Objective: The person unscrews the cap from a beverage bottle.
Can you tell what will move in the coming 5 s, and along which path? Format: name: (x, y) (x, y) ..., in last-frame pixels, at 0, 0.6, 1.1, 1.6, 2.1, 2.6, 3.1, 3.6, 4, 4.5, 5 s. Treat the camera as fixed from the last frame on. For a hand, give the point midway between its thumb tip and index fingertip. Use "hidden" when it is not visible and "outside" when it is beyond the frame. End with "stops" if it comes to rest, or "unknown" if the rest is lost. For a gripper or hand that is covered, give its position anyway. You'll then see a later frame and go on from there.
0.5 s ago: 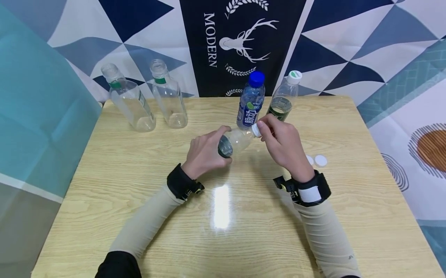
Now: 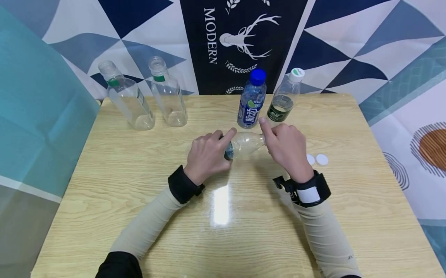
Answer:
right hand: (277, 134) (280, 134) (281, 136) (282, 134) (277, 131) (272, 130) (271, 129) (278, 131) (275, 132) (269, 124) (273, 125)

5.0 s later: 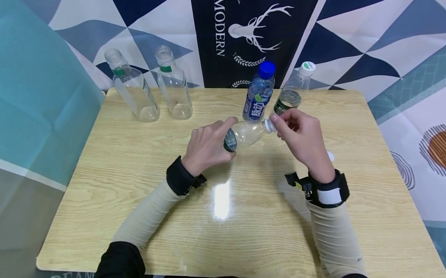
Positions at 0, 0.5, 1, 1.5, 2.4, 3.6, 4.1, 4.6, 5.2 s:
small clear bottle with dark green label: (231, 140) (230, 139) (231, 140) (230, 139) (234, 139) (227, 131) (217, 121) (212, 96) (211, 89)
white bottle cap with green logo: (271, 124) (271, 122) (271, 124) (273, 123) (318, 171) hidden hidden hidden hidden
left hand: (242, 137) (241, 136) (241, 137) (241, 137) (245, 138) (239, 131) (231, 119) (224, 89) (223, 88)
right hand: (282, 121) (280, 122) (282, 118) (282, 123) (327, 176) (275, 137) (270, 126) stops

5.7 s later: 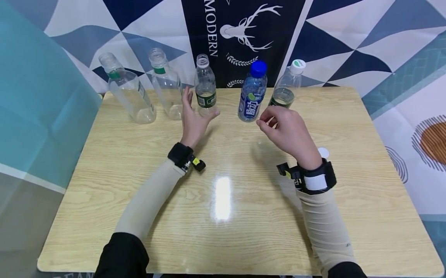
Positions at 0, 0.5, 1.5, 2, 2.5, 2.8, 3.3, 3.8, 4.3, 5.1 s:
blue-labelled drink bottle: (252, 95) (252, 95) (255, 94) (247, 103) (231, 132) (225, 139) (222, 137) (221, 140) (222, 138) (219, 135)
blue bottle cap: (259, 68) (259, 68) (260, 69) (259, 76) (257, 116) (258, 129) (256, 127) (253, 129) (252, 126) (253, 123)
left hand: (210, 98) (234, 115) (266, 86) (259, 100) (245, 131) (242, 136) (237, 134) (241, 140) (240, 139) (236, 135)
right hand: (267, 122) (279, 121) (287, 119) (284, 118) (266, 113) (270, 125) (273, 125) (272, 125) (268, 121) (266, 120)

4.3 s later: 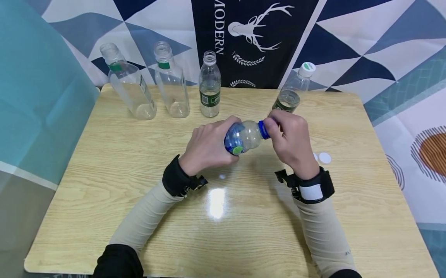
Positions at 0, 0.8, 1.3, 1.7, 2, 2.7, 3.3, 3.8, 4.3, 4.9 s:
blue bottle cap: (265, 129) (264, 126) (264, 121) (265, 122) (265, 123) (267, 124) (269, 125) (330, 149) (333, 171) (331, 172)
left hand: (246, 141) (241, 137) (240, 135) (240, 134) (239, 135) (242, 136) (243, 137) stops
right hand: (277, 124) (274, 123) (271, 122) (274, 114) (273, 119) (274, 119) (276, 124) (335, 150) (340, 178) (339, 179)

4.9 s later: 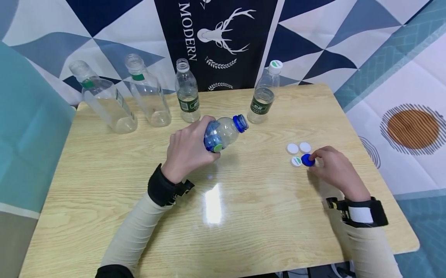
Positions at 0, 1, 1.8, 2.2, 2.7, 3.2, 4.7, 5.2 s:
blue-labelled drink bottle: (212, 137) (206, 129) (222, 101) (224, 93) stops
small clear bottle with dark green label: (263, 97) (263, 97) (263, 97) (263, 97) (263, 97) (263, 97) (262, 100) (235, 129)
white bottle cap with green logo: (275, 66) (275, 66) (275, 66) (275, 66) (275, 66) (275, 66) (279, 70) (260, 105)
left hand: (224, 138) (217, 129) (234, 95) (236, 88) (233, 89) (238, 114) (273, 97) (247, 127)
right hand: (318, 165) (255, 127) (261, 128) (264, 127) (264, 126) (282, 121) unknown

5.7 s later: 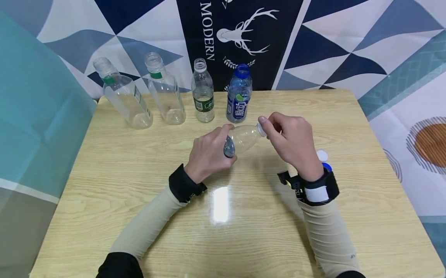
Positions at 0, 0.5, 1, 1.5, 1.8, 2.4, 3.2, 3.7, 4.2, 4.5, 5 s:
small clear bottle with dark green label: (231, 145) (227, 143) (225, 145) (223, 143) (221, 142) stops
white bottle cap with green logo: (263, 129) (263, 133) (262, 131) (261, 130) (258, 128) (257, 122) (258, 121) (257, 122) (259, 121) (264, 121) (315, 152)
left hand: (241, 142) (233, 139) (239, 146) (233, 141) (230, 138) stops
right hand: (273, 127) (277, 130) (272, 130) (275, 129) (271, 128) (263, 121) (267, 118) (266, 117) (268, 120) (274, 121) (323, 156)

